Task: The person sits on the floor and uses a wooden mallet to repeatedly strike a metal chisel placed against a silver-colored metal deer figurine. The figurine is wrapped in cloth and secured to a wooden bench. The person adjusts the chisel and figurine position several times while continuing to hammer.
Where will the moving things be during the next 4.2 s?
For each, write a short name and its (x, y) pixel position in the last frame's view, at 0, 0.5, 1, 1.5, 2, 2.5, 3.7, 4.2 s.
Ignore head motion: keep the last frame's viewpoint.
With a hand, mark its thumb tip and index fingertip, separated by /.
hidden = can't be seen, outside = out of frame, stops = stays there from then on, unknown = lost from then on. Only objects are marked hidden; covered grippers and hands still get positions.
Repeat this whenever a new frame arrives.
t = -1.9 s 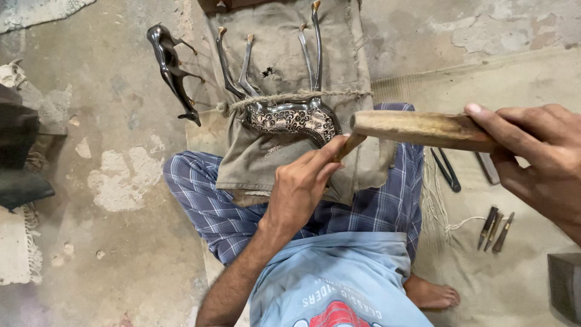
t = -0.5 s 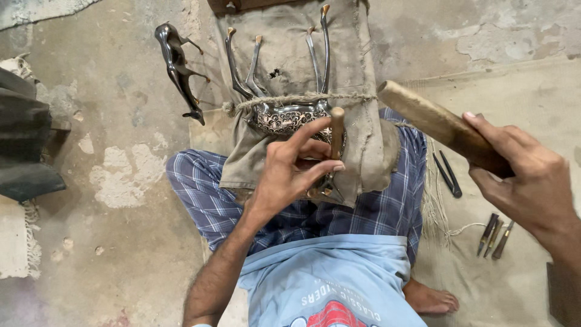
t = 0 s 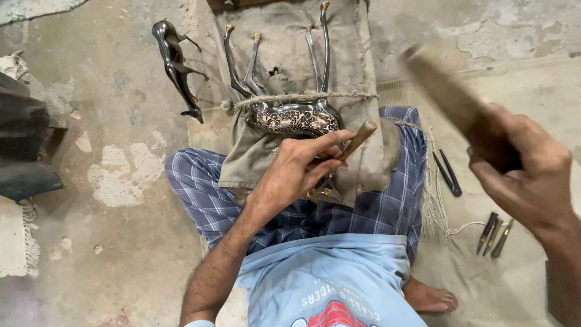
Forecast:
wooden mallet: (468, 114) (477, 130) (492, 190) (451, 167) (447, 159) (454, 158) (489, 142) (489, 138)
metal chisel: (352, 145) (353, 148) (371, 155) (376, 155) (375, 152) (378, 150) (378, 142) (378, 138)
left hand: (340, 166)/(350, 128) (339, 168)/(353, 131) (349, 173)/(373, 141) (355, 171)/(380, 140) (353, 166)/(380, 138) (354, 165)/(383, 136) (358, 161)/(384, 128) (357, 157)/(384, 125)
right hand: (475, 153)/(482, 103) (479, 165)/(499, 108) (412, 199)/(424, 189) (447, 185)/(464, 172) (456, 184)/(476, 159) (458, 187)/(477, 162) (462, 182)/(482, 161) (457, 186)/(477, 160)

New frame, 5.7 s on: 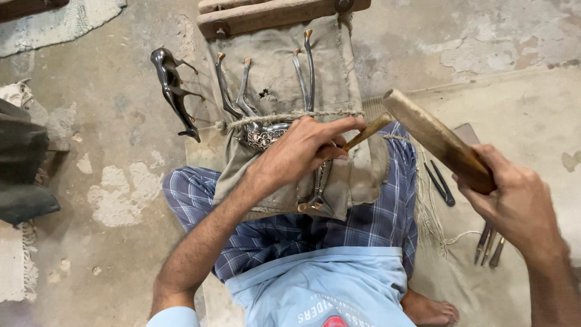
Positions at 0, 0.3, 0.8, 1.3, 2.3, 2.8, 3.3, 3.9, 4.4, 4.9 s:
wooden mallet: (443, 144) (451, 133) (458, 122) (469, 113) (463, 120) (467, 122) (467, 116) (468, 100) (464, 105) (464, 104)
metal chisel: (362, 135) (360, 131) (360, 127) (360, 123) (360, 113) (358, 109) (356, 107) stops
left hand: (343, 154)/(366, 120) (343, 149)/(364, 114) (345, 146)/(362, 111) (345, 143)/(362, 107) (347, 136)/(360, 102) (344, 133)/(358, 98) (344, 132)/(354, 93) (344, 128)/(352, 92) (343, 128)/(355, 94) (344, 127)/(353, 89)
right hand: (457, 179)/(471, 151) (455, 176)/(474, 147) (455, 170)/(475, 141) (455, 170)/(476, 141) (476, 155)/(488, 99) (485, 156)/(487, 99) (482, 151)/(488, 91) (482, 149)/(484, 92) (484, 148)/(488, 89) (488, 144)/(492, 84)

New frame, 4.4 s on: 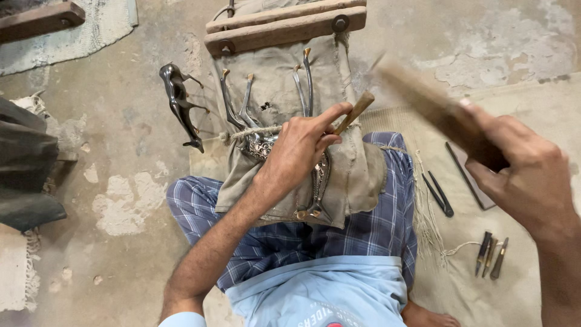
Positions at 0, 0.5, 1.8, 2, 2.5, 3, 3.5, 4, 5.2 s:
wooden mallet: (449, 118) (449, 117) (442, 82) (437, 88) (438, 77) (440, 76) (442, 68) (446, 73) (437, 95)
metal chisel: (350, 116) (350, 116) (335, 110) (334, 109) (331, 107) (331, 107) (333, 109) stops
left hand: (337, 139)/(349, 107) (338, 138)/(346, 103) (327, 134)/(331, 100) stops
right hand: (470, 158)/(469, 103) (473, 154)/(473, 99) (470, 128)/(465, 66) (482, 128)/(458, 63) (488, 112)/(455, 47) (492, 112)/(457, 53) (478, 112)/(451, 48) (480, 125)/(463, 59) (493, 130)/(457, 76)

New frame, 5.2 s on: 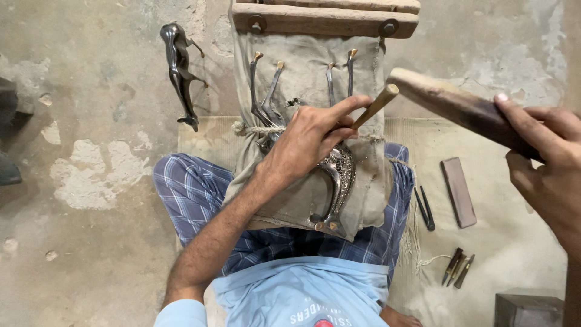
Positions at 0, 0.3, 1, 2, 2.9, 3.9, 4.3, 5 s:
wooden mallet: (472, 114) (482, 106) (480, 103) (538, 116) (500, 172) (309, 213) (309, 264) (480, 138)
metal chisel: (370, 111) (366, 109) (367, 108) (281, 97) (272, 93) (259, 116) (245, 111) (344, 113)
engraved silver deer figurine: (325, 156) (325, 156) (325, 156) (325, 156) (325, 156) (316, 148) (321, 167) (339, 171)
knotted rope: (280, 130) (280, 130) (280, 130) (280, 130) (280, 130) (321, 123) (318, 118) (297, 126)
left hand: (354, 133)/(368, 96) (354, 131)/(368, 97) (351, 128)/(366, 96) (294, 114)/(282, 87) (284, 120)/(264, 73) (273, 123)/(270, 111) (260, 108)/(260, 109) (353, 132)/(336, 90)
right hand: (513, 155)/(504, 101) (516, 150)/(516, 94) (528, 146)/(530, 94) (491, 170)/(517, 153) (435, 198)/(455, 182) (356, 245)/(338, 196) (368, 283)/(340, 236) (468, 188)/(492, 141)

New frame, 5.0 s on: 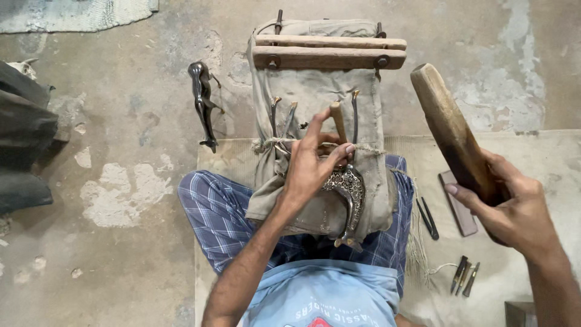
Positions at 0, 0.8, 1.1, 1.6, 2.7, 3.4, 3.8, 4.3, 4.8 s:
wooden mallet: (458, 148) (427, 89) (418, 65) (419, 68) (430, 74) (437, 88) (438, 100) (450, 110) (460, 129)
metal chisel: (340, 127) (342, 126) (342, 125) (341, 124) (344, 127) (348, 130) (349, 132) (353, 136) (356, 140)
left hand: (348, 143)/(333, 107) (351, 149)/(340, 116) (351, 148)/(340, 116) (349, 148)/(338, 114) (349, 149)/(340, 116) (348, 153)/(344, 118) (347, 156)/(348, 121) (346, 160)/(353, 124) (346, 160)/(356, 127)
right hand: (451, 192)/(469, 150) (444, 124)/(448, 77) (458, 100)/(438, 54) (472, 96)/(436, 55) (484, 114)/(452, 65) (486, 126)/(459, 75) (489, 138)/(466, 85) (489, 154)/(475, 100) (483, 171)/(482, 122)

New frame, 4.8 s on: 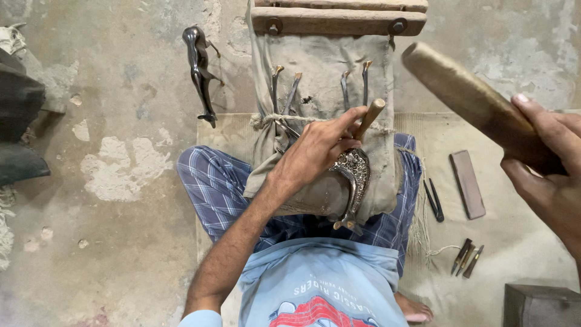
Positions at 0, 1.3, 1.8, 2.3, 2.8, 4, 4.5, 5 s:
wooden mallet: (486, 111) (467, 128) (476, 120) (460, 128) (455, 134) (445, 137) (448, 135) (466, 123)
right hand: (508, 158)/(512, 102) (489, 169)/(496, 118) (475, 173)/(489, 121) (475, 171)/(488, 122) (472, 175)/(479, 127) (458, 176)/(473, 129) stops

